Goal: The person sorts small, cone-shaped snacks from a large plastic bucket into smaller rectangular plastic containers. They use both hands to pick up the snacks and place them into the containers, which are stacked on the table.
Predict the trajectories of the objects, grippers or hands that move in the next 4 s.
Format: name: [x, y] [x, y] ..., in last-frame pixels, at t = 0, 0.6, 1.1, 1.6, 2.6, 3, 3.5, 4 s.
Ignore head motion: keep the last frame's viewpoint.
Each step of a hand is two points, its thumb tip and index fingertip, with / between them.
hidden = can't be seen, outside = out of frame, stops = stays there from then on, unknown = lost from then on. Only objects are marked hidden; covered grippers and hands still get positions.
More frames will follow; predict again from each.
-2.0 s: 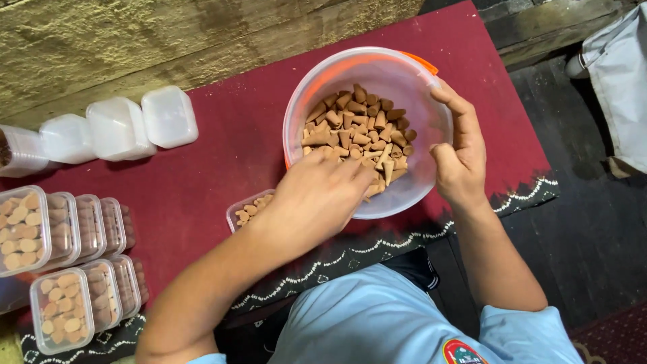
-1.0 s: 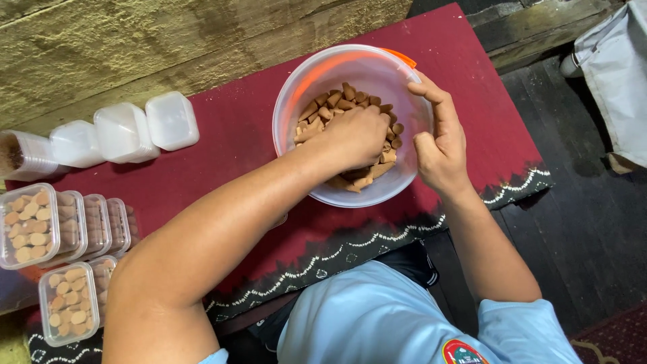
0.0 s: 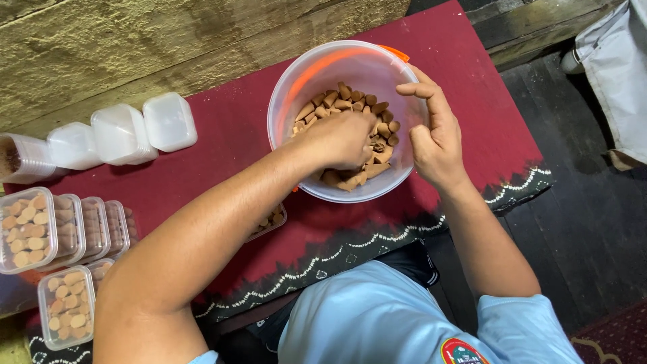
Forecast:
handful of brown cone snacks: hidden hidden [359, 151] [371, 109] [199, 236] [207, 244] [208, 243] [221, 233]
left hand: [361, 147]/[364, 147] [360, 140]/[385, 134] [356, 152]/[351, 153] [368, 119]/[370, 102] [214, 223]/[224, 220] [200, 236]/[224, 231] [207, 237]/[225, 228] [222, 227]/[229, 221]
right hand: [420, 134]/[401, 92] [421, 131]/[401, 90] [422, 130]/[402, 88] [423, 124]/[405, 78] [250, 214]/[233, 202] [256, 216]/[248, 212] [260, 219]/[262, 223] [245, 224]/[234, 209]

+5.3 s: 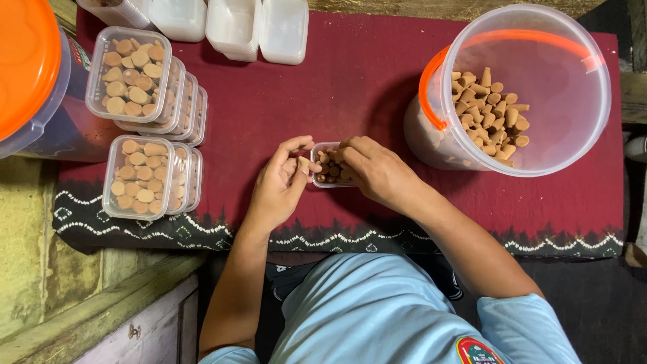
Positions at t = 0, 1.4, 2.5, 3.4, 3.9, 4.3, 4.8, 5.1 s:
handful of brown cone snacks: [301, 165] [330, 170] [333, 171] hidden hidden hidden hidden hidden
left hand: [302, 170]/[308, 140] [331, 179]/[335, 169] [309, 179]/[312, 169] [312, 185]/[320, 173] [315, 185]/[319, 172] [316, 186]/[323, 174] [311, 175]/[316, 166] [343, 146]/[346, 146]
right hand: [339, 164]/[338, 160] [362, 149]/[358, 143] [365, 162]/[363, 157] [329, 171]/[326, 174] [329, 171]/[325, 176] [351, 164]/[350, 166] [398, 176]/[384, 174] [578, 161]/[555, 149]

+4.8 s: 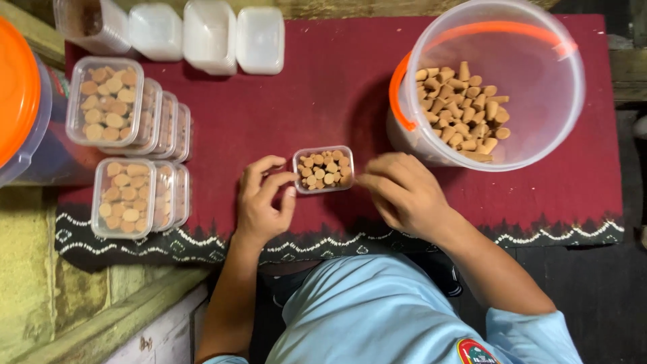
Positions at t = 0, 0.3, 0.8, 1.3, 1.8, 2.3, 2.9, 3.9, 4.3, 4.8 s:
translucent bucket with orange handle: [487, 89] [487, 89] [477, 98] [470, 139] [466, 134] [472, 93] [484, 94] stops
tan cone snack: hidden hidden hidden hidden hidden [393, 120] [315, 177] [323, 182] [286, 169] [323, 182]
left hand: [290, 185]/[295, 176] [311, 158]/[316, 157] [418, 148]/[417, 146] [432, 163]/[440, 155] [395, 155]/[395, 158] [391, 126]/[402, 106] [316, 184]/[323, 172] [323, 188]/[322, 187] [286, 175]/[286, 172] [318, 188]/[322, 188]
right hand: [370, 182]/[356, 181] [543, 157]/[518, 147] [576, 98]/[578, 36] [578, 154]/[587, 85] [576, 148]/[586, 78] [575, 96]/[569, 38] [381, 192]/[362, 190] [344, 180]/[333, 173] stops

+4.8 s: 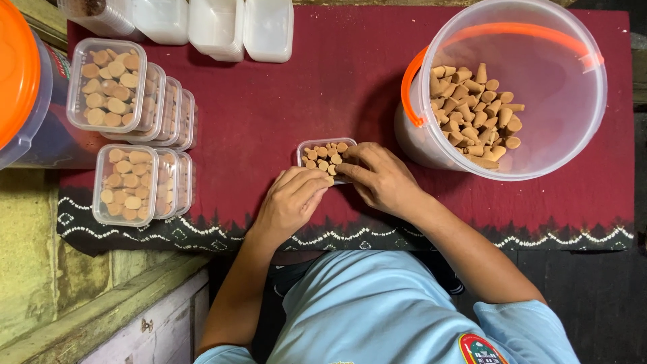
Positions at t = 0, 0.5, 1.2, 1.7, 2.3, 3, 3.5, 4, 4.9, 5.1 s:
left hand: [324, 185]/[329, 185] [329, 187]/[334, 184] [313, 187]/[311, 175] [321, 182]/[333, 167] [323, 181]/[331, 155] [324, 182]/[327, 165] [324, 183]/[333, 171] [319, 180]/[326, 166] [318, 187]/[313, 163] [314, 183]/[314, 166]
right hand: [352, 174]/[338, 167] [351, 175]/[337, 168] [342, 181]/[336, 176] [344, 183]/[337, 179] [342, 183]/[338, 179] [344, 177]/[334, 156] [349, 179]/[341, 166] [350, 175]/[340, 159] [359, 180]/[337, 155] [355, 183]/[328, 163]

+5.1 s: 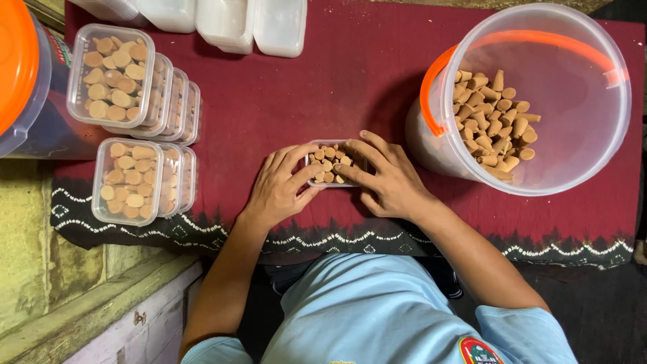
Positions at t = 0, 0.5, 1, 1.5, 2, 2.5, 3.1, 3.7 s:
small clear rectangular container of snacks: [336, 164] [340, 164] [340, 164] [338, 160] [329, 89] [339, 94] [333, 107] [323, 102]
left hand: [322, 185]/[322, 169] [322, 184]/[331, 168] [322, 184]/[331, 169] [323, 183]/[317, 126] [304, 97]/[299, 50] [312, 106]/[310, 68] [335, 134]/[320, 62] [322, 116]/[307, 61]
right hand: [364, 187]/[338, 166] [379, 194]/[350, 170] [376, 197]/[349, 173] [344, 185]/[348, 132] [360, 99]/[370, 43] [369, 101]/[371, 59] [357, 97]/[339, 77] [331, 134]/[354, 70]

